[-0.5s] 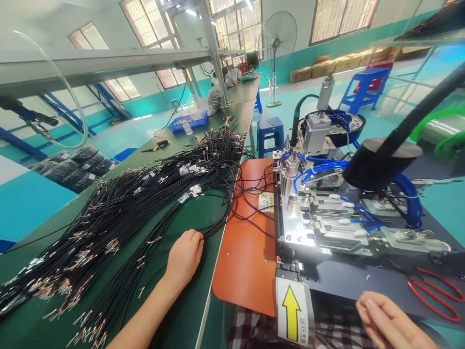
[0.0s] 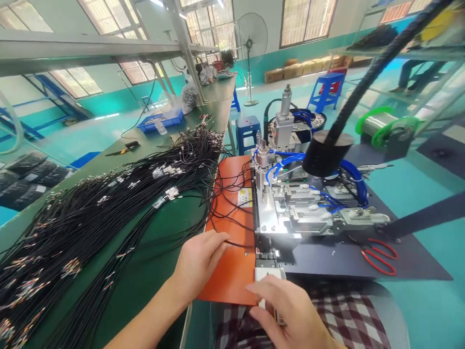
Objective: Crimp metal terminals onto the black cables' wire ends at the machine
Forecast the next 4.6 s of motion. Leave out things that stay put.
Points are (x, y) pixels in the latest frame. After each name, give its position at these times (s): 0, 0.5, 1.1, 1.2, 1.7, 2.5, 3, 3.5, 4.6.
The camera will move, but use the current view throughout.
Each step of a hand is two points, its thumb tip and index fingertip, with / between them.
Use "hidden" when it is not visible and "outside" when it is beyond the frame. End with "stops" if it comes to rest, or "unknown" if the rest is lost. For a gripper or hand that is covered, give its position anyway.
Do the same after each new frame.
black cable with stripped wire ends: (204, 229) (220, 229) (225, 234) (226, 235) (225, 232) (223, 237) stops
left hand: (228, 246)/(233, 246) (250, 293)/(257, 287) (279, 270)/(285, 250) (279, 267)/(284, 248) (280, 262)/(285, 249) (284, 262)/(280, 278) (284, 262)/(280, 277) (282, 261)/(279, 271) (280, 259)/(275, 268)
right hand: (260, 304)/(249, 288) (277, 294)/(283, 294) (302, 258)/(294, 263) (301, 253)/(294, 261) (289, 260)/(287, 266) (287, 275)/(289, 287) (283, 274)/(287, 283) (280, 266)/(285, 280) (281, 259)/(283, 269)

